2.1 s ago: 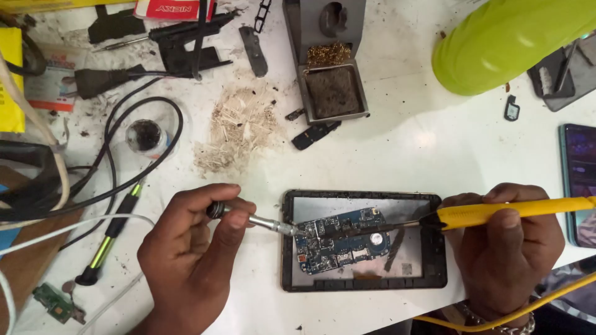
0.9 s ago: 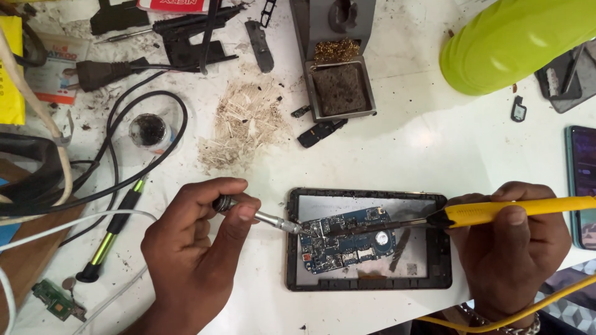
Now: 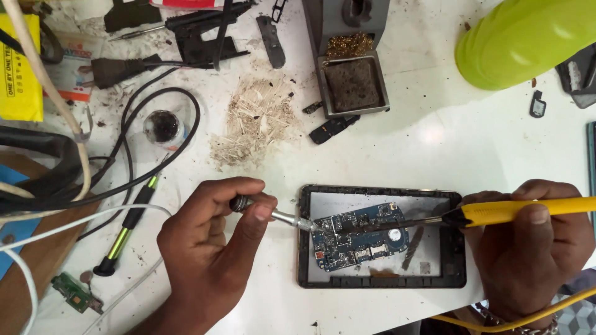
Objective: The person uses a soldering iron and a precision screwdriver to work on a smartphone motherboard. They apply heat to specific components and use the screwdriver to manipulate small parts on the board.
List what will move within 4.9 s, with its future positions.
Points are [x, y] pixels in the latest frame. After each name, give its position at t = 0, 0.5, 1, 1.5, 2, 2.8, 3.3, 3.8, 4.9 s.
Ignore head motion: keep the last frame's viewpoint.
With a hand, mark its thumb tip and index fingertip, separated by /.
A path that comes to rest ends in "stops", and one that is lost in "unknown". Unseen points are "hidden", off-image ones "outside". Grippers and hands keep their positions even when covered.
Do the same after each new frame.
yellow soldering iron: [478, 214] [482, 232] [479, 232] [478, 235] [478, 242] [479, 236] stops
left hand: [265, 208]/[258, 185] [255, 197]/[252, 178] [261, 199]/[258, 182] [263, 204]/[258, 185] [256, 199]/[251, 183] [256, 202]/[251, 182] [255, 200]/[248, 180] [262, 205]/[256, 186] [262, 203]/[255, 184]
right hand: [532, 211]/[513, 212] [558, 240]/[521, 222] [552, 250]/[519, 225] [542, 250]/[522, 230] [528, 255]/[523, 241] [530, 243]/[518, 234] [536, 242]/[520, 233] [534, 240]/[514, 230] [536, 247]/[517, 228]

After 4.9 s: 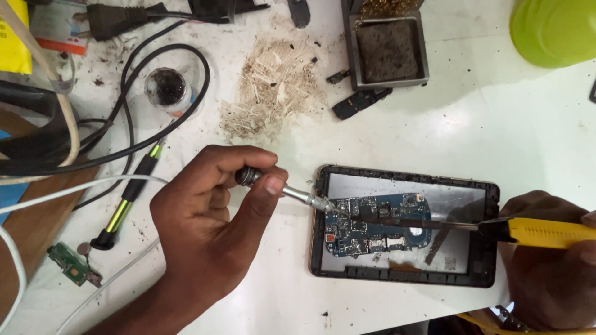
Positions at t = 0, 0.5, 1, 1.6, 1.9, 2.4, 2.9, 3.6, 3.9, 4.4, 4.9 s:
yellow soldering iron: [519, 231] [528, 242] [528, 240] [527, 239] [528, 238] [532, 238] [531, 241] [534, 242] [533, 243] [552, 246] [550, 240]
right hand: [584, 250]/[562, 226] [496, 223]/[526, 230] [520, 232]/[523, 228] outside/[554, 244] [561, 247]/[530, 242] [482, 243]/[501, 226] [497, 251]/[507, 222] [491, 239]/[515, 222] [492, 240]/[515, 225] [509, 268]/[521, 244] [500, 237]/[534, 221]

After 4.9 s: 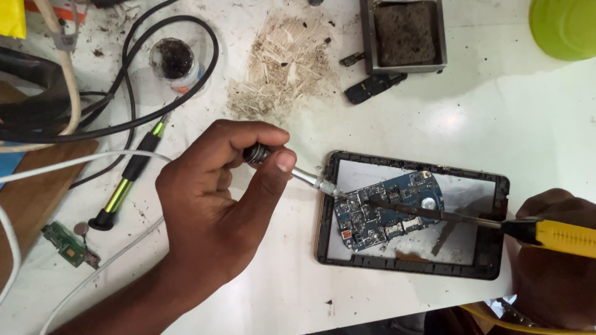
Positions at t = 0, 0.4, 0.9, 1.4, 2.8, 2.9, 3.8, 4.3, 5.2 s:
right hand: [494, 230]/[528, 215] [498, 225]/[521, 221] [496, 263]/[512, 233] [500, 230]/[529, 222] [494, 221]/[532, 213] [495, 216]/[533, 220] [510, 238]/[523, 233] [519, 211]/[541, 223] [518, 217]/[542, 224]

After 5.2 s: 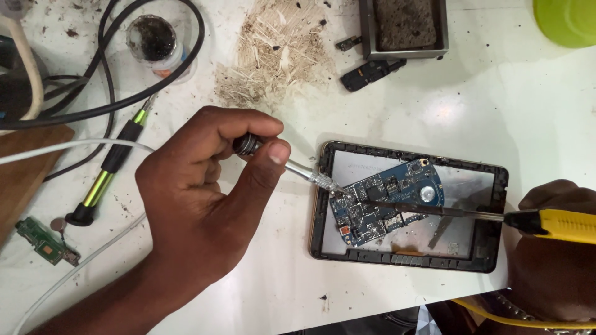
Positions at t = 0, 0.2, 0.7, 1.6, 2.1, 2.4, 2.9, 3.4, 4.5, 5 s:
yellow soldering iron: [547, 222] [547, 223] [543, 222] [538, 219] [551, 220] [537, 222] [536, 217] [545, 209] [545, 215] [542, 222]
right hand: [513, 209]/[536, 216] [497, 206]/[534, 211] [489, 209]/[537, 210] [502, 203]/[527, 210] [543, 222]/[538, 225] outside/[593, 219] outside/[576, 216] outside/[571, 219] outside/[595, 221] outside/[592, 225]

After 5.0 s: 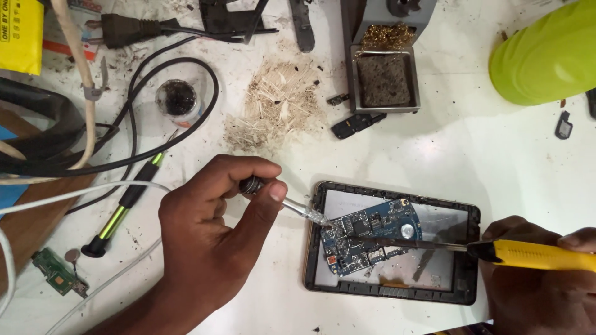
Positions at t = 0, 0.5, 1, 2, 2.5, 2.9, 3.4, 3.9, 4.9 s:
yellow soldering iron: [507, 252] [506, 255] [503, 258] [509, 257] [514, 258] [519, 258] [524, 255] [557, 245] [514, 154]
silver precision screwdriver: [289, 205] [289, 203] [289, 204] [290, 204] [290, 203] [290, 204] [287, 202] [281, 189] [271, 183]
left hand: [281, 188]/[274, 171] [280, 186]/[274, 171] [283, 189]/[276, 171] [281, 187]/[278, 170] [282, 186]/[277, 170] [283, 186]/[277, 170] [280, 182]/[275, 166] [252, 160]/[251, 152] [248, 159]/[245, 166]
right hand: [574, 266]/[548, 255] [574, 246]/[534, 247] [570, 246]/[532, 248] [567, 255]/[528, 252] [499, 256]/[510, 254] [486, 248]/[507, 245] [478, 256]/[514, 253] [533, 247]/[521, 251] [575, 107]/[540, 136]

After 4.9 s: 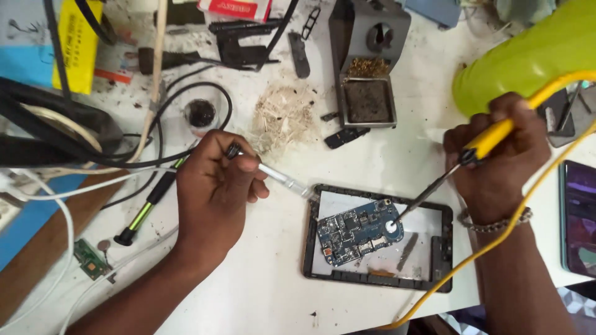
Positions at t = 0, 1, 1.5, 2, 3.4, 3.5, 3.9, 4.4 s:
yellow soldering iron: [482, 146] [489, 144] [486, 141] [491, 141] [505, 141] [508, 142] [504, 141] [509, 142]
silver precision screwdriver: [274, 174] [266, 169] [255, 169] [254, 170] [252, 168] stops
left hand: [254, 153]/[251, 161] [252, 147]/[249, 150] [242, 141]/[249, 140] [240, 140]/[251, 141] stops
right hand: [526, 103]/[502, 130] [541, 93]/[501, 117] [537, 92]/[501, 113] [548, 91]/[511, 114] [576, 98]/[528, 126] [579, 99]/[528, 125] [578, 97]/[530, 124] [588, 98]/[533, 125]

